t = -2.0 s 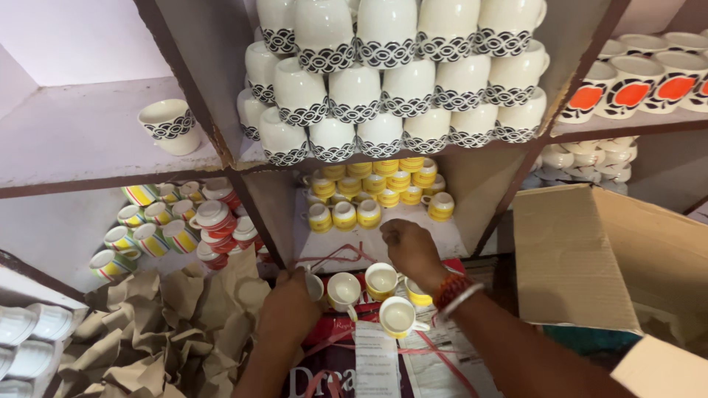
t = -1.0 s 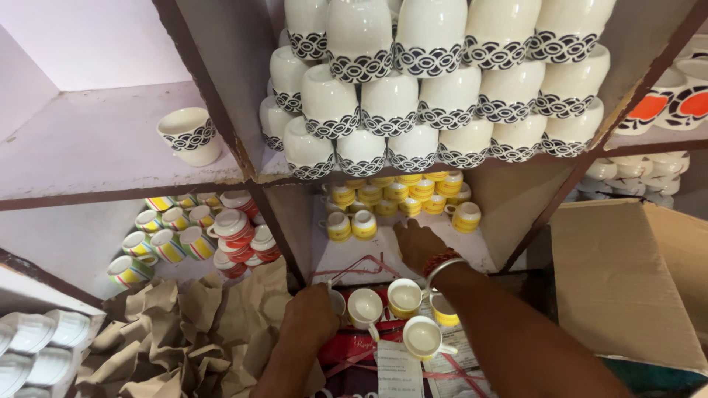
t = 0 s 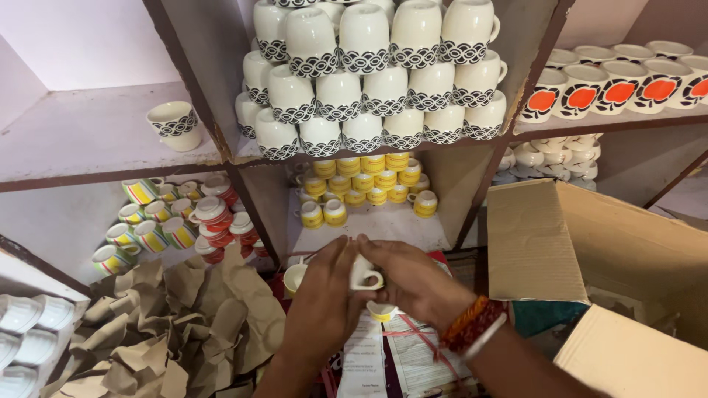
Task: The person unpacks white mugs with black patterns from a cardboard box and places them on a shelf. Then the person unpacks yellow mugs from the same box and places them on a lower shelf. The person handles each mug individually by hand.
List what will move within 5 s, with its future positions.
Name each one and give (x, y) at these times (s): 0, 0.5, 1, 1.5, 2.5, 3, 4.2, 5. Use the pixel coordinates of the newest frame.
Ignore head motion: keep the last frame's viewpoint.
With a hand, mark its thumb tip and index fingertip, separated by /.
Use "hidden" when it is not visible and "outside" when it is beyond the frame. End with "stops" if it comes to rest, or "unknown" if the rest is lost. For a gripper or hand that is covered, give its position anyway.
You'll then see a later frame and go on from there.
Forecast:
yellow and white mug: (364, 275) (341, 260) (334, 289) (315, 270) (338, 277) (326, 274) hidden hidden
left hand: (372, 289)/(352, 244) (327, 259)/(319, 244) (309, 262)/(346, 272) (312, 258)/(312, 250) (308, 259)/(340, 273) (327, 258)/(335, 265) (334, 277)/(308, 253) (339, 303)/(317, 281)
right hand: (367, 242)/(357, 258) (356, 262)/(346, 269) (330, 311)/(346, 318) (340, 252)/(327, 283) (350, 286)/(343, 294) (338, 290)/(332, 289) (356, 269)/(352, 266) (427, 230)/(425, 211)

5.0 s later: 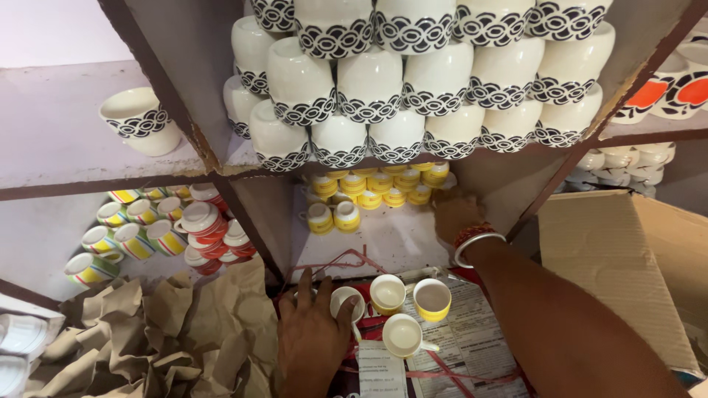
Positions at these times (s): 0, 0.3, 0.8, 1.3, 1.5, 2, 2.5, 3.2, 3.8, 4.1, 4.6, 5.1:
yellow and white mug: (447, 199) (439, 212) (370, 270) (360, 289) (362, 299) (372, 317) (398, 362) (392, 352) (411, 339) (411, 335) (414, 362) (378, 357)
left hand: (350, 301)/(326, 276) (350, 298)/(327, 274) (338, 275)/(321, 255) (343, 259)/(334, 236) (321, 232)/(344, 253) (314, 250)/(336, 260) (370, 300)/(333, 268) (355, 288)/(343, 267) (356, 263)/(364, 253) (351, 254)/(375, 271) (334, 278)/(327, 258) (342, 300)/(348, 281)
right hand: (442, 219)/(440, 199) (425, 233)/(428, 210) (349, 272)/(352, 230) (364, 239)/(344, 266) (344, 296)/(338, 295) (355, 287)/(350, 300) (366, 251)/(355, 276) (361, 271)/(355, 295) (377, 262)/(374, 283) (379, 286)/(378, 291) (392, 333)/(388, 321) (385, 348)/(375, 347)

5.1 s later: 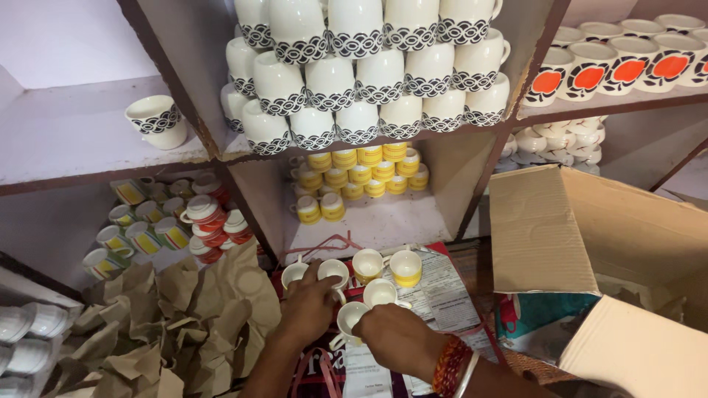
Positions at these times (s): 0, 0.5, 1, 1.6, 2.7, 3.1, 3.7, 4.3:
yellow and white mug: (332, 207) (332, 207) (332, 207) (333, 214) (356, 244) (335, 255) (335, 275) (329, 278)
left hand: (334, 298)/(339, 280) (351, 301)/(342, 282) (364, 322)/(351, 305) (367, 319)/(354, 306) (309, 244)/(305, 237) (302, 240)/(326, 246) (303, 257)/(322, 256) (306, 261)/(316, 263)
right hand: (375, 339)/(366, 339) (359, 332)/(352, 327) (341, 245)/(339, 219) (350, 246)/(336, 222) (331, 261)/(359, 233) (337, 256)/(326, 260) (348, 274)/(338, 290) (342, 291)/(338, 297)

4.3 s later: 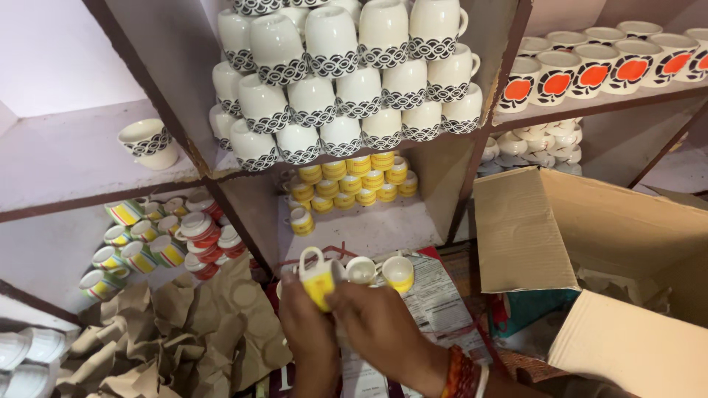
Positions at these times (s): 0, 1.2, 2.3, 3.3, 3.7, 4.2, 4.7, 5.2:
yellow and white mug: (321, 283) (428, 295) (411, 291) stops
yellow and white mug: (301, 221) (301, 221) (301, 221) (316, 228) (325, 244) (310, 251) (316, 256) (315, 279)
left hand: (301, 269)/(311, 272) (325, 268)/(337, 274) (315, 277)/(341, 295) (302, 280)/(331, 288) (302, 262)/(316, 269) (285, 233)/(300, 242) (290, 245)/(301, 244) (336, 296)/(300, 255)
right hand: (336, 296)/(333, 302) (432, 303)/(431, 304) (344, 256)/(334, 241) (333, 258)/(318, 225) (335, 264)/(333, 247) (317, 278)/(323, 284) (332, 254)/(319, 267) (333, 247)/(322, 271)

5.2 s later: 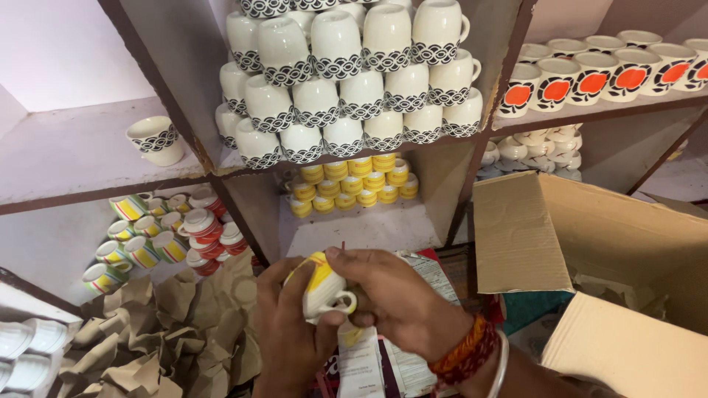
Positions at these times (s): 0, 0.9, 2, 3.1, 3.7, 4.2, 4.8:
yellow and white mug: (323, 287) (333, 291) (386, 345) stops
yellow and white mug: hidden hidden hidden (399, 185) (317, 278) (316, 276) (307, 281)
left hand: (341, 303)/(306, 262) (309, 270)/(332, 289) (344, 302)/(343, 299) (341, 297)/(342, 298) (294, 266)/(329, 258) (292, 247)/(316, 256) (277, 266)/(308, 270)
right hand: (339, 254)/(326, 278) (335, 317)/(335, 296) (388, 221)/(388, 215) (393, 179)/(398, 173) (332, 302)/(324, 269) (325, 293)/(326, 302) (330, 314)/(319, 299)

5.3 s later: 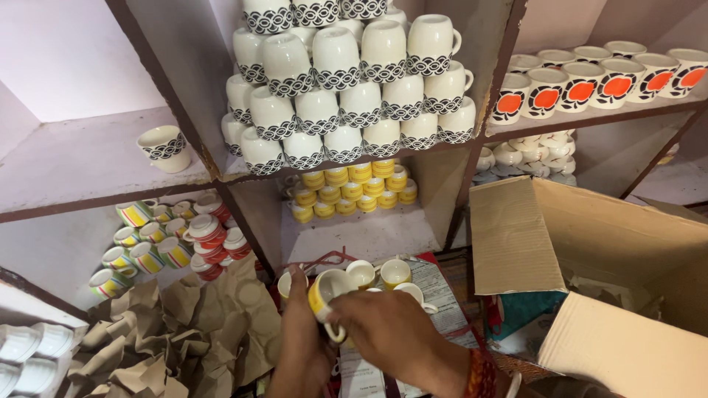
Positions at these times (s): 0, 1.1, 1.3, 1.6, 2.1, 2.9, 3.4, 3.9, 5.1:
yellow and white mug: (352, 329) (352, 329) (352, 329) (352, 329) (352, 329) (355, 309) (339, 275) (306, 247) (324, 240)
yellow and white mug: (330, 295) (432, 264) (430, 270) (429, 274) (430, 281) stops
left hand: (299, 274)/(334, 282) (341, 293)/(334, 286) (342, 291)/(337, 287) (343, 293)/(338, 287) (334, 287)/(339, 286) (348, 290)/(345, 281) (351, 277)/(330, 265) (321, 256)/(296, 241) (354, 330)/(356, 300)
right hand: (334, 314)/(334, 314) (440, 280)/(440, 279) (438, 287)/(440, 290) (436, 291)/(436, 290) (387, 307)/(374, 301) (366, 310)/(363, 303) (364, 293)/(354, 275) (364, 355)/(354, 329) (382, 297)/(374, 276)

